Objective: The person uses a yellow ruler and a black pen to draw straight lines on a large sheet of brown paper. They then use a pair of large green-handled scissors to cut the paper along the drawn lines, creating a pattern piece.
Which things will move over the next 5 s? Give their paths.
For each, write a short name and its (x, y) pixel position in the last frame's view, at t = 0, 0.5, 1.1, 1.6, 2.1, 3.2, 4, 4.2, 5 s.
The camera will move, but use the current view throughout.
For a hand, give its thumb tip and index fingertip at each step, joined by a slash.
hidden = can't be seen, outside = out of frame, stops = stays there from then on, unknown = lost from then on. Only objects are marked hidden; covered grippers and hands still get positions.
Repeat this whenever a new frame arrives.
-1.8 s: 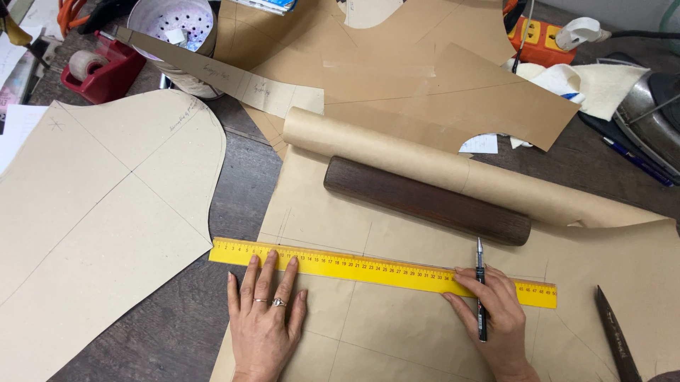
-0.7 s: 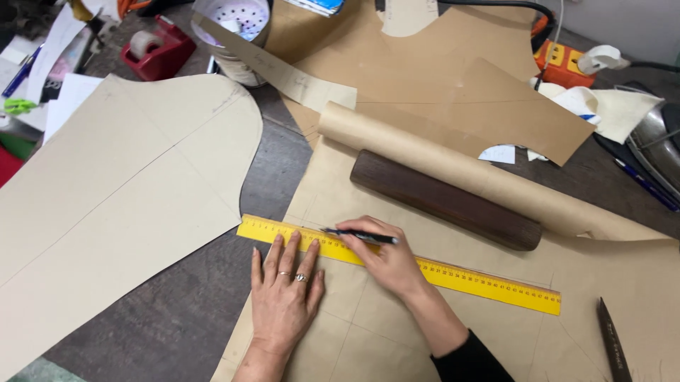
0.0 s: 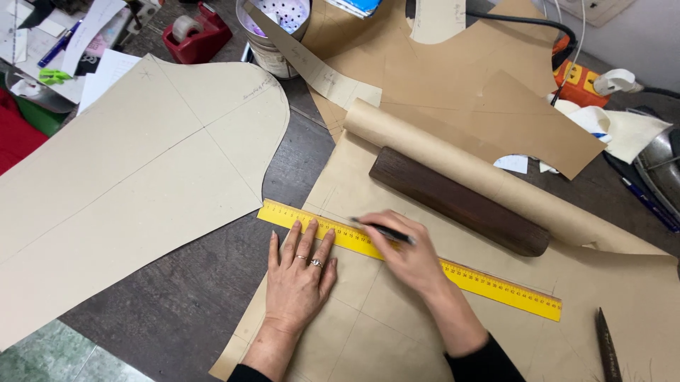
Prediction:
yellow ruler: (409, 261) (386, 304) outside outside outside outside stops
black pen: (384, 230) (423, 327) outside outside outside stops
left hand: (334, 260)/(333, 232) (308, 317)/(307, 288) (257, 377)/(256, 352) (246, 373)/(256, 353) (240, 377)/(250, 358) (241, 377)/(250, 358) (241, 377)/(251, 357) (240, 376)/(250, 358) (237, 377)/(255, 363)
right hand: (364, 231)/(358, 224) (401, 340)/(400, 310) outside outside outside stops

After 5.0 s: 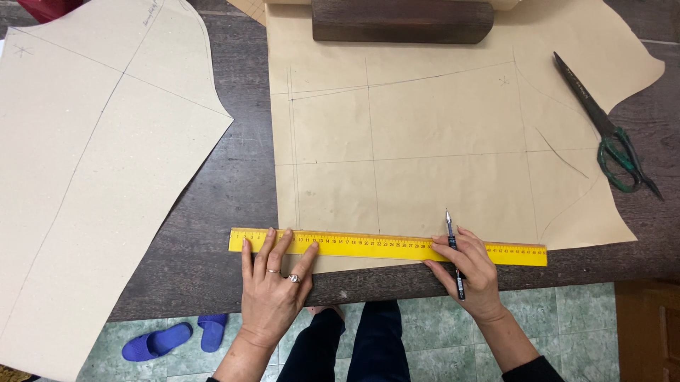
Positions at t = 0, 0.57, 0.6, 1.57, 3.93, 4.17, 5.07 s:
yellow ruler: (388, 247) (387, 251) (387, 251) (384, 250) (404, 232) (394, 235) (233, 9)
black pen: (455, 255) (349, 247) (337, 245) (389, 256) (493, 203) (498, 188) (461, 92)
left hand: (308, 270)/(316, 244) (308, 269)/(314, 245) (308, 269)/(314, 245) (311, 270)/(315, 243) (362, 234)/(377, 208) (358, 243)/(354, 222) unknown
right hand: (427, 260)/(434, 247) (339, 244)/(330, 229) (331, 242)/(322, 230) (377, 243)/(366, 232) (437, 236)/(424, 213) (430, 217)/(428, 201) (487, 130)/(477, 123)

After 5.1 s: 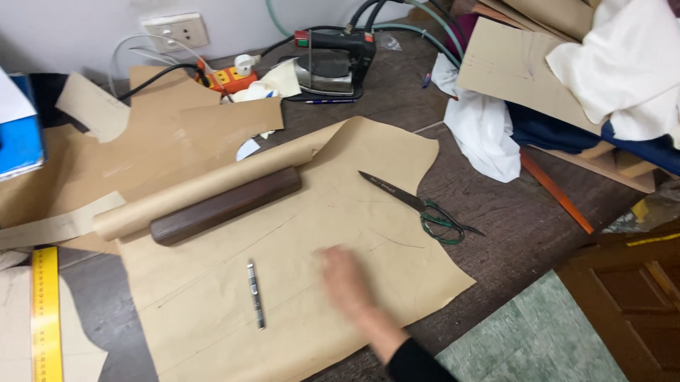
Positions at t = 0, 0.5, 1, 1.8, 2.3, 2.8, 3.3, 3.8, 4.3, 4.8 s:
large green-handled scissors: (421, 206) (421, 206) (421, 206) (418, 207) (450, 210) (449, 210) (448, 211) (448, 210) (479, 261) outside
thin curved paper sliver: (397, 241) (397, 241) (384, 247) (463, 177) stops
right hand: (322, 263)/(318, 253) (456, 196)/(456, 194) (406, 254)/(403, 249) (434, 228)/(422, 204) (460, 230)/(455, 206) (459, 231)/(455, 207) (459, 233)/(453, 208) (458, 232)/(452, 208) (475, 276)/(479, 263) outside

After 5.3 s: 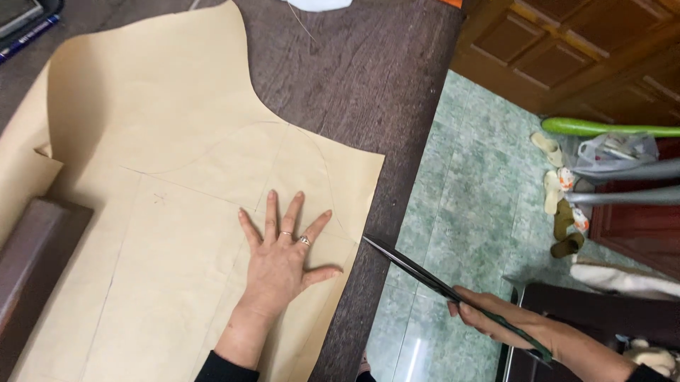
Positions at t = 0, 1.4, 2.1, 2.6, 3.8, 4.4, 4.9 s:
large green-handled scissors: (455, 296) (438, 300) (433, 308) (426, 306) (416, 313) (401, 308) (398, 307)
left hand: (341, 276)/(330, 213) (344, 273)/(325, 208) (343, 276)/(322, 209) (343, 277)/(315, 206) (343, 276)/(314, 205) stops
right hand: (458, 310)/(450, 321) (436, 314)/(440, 311) (424, 319)/(431, 334) (415, 317)/(404, 317) (407, 321)/(407, 337) (395, 313)/(397, 333) (391, 316)/(374, 316)

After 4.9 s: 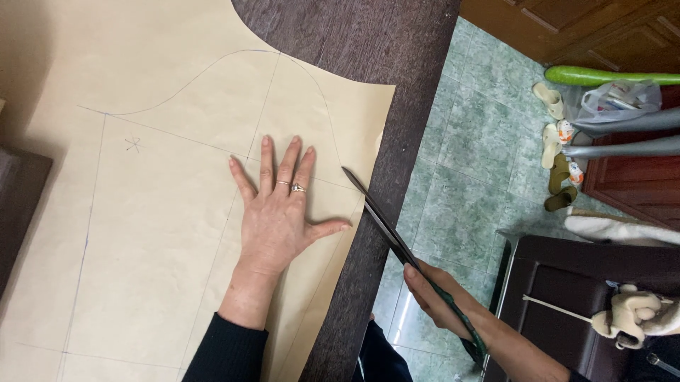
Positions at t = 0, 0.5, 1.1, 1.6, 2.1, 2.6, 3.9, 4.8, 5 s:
large green-handled scissors: (410, 260) (403, 264) (397, 263) (396, 258) (397, 257) (387, 248) (382, 260) (427, 273) (423, 261)
right hand: (404, 268)/(384, 270) (395, 269)/(378, 278) (389, 270)/(381, 284) (389, 260)/(377, 277) (389, 261)/(386, 282) (382, 250)/(366, 258) (374, 259)/(362, 266) (421, 280)/(418, 297) (422, 267)/(411, 280)

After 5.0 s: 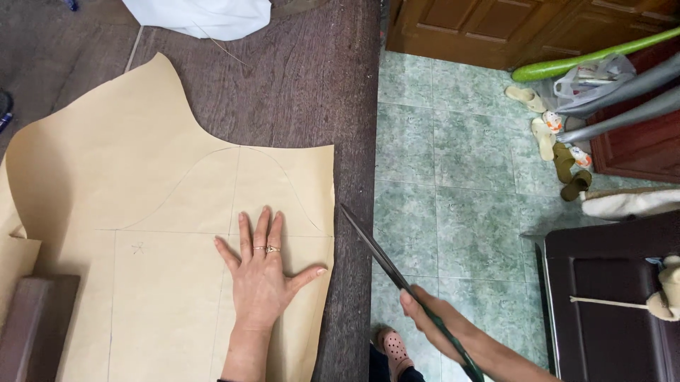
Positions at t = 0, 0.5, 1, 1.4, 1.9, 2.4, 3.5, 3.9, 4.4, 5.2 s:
large green-handled scissors: (406, 289) (407, 244) (434, 305) (416, 314) (407, 274) (390, 282) (362, 287) (360, 287) (355, 291) (342, 290)
large sheet of brown paper: (182, 292) (182, 292) (182, 292) (182, 292) (182, 292) (179, 309) stops
left hand: (326, 271)/(277, 214) (324, 273)/(276, 215) (326, 275)/(277, 217) (329, 271)/(278, 212) (337, 275)/(290, 217) (327, 283)/(312, 272) (320, 282)/(317, 281) stops
right hand: (404, 295)/(402, 311) (385, 259)/(406, 249) (433, 307)/(429, 329) (424, 323)/(417, 345) (409, 273)/(417, 305) (392, 283)/(398, 314) (356, 284)/(367, 318) (353, 285)/(366, 318) (349, 287)/(360, 323) (337, 284)/(342, 320)

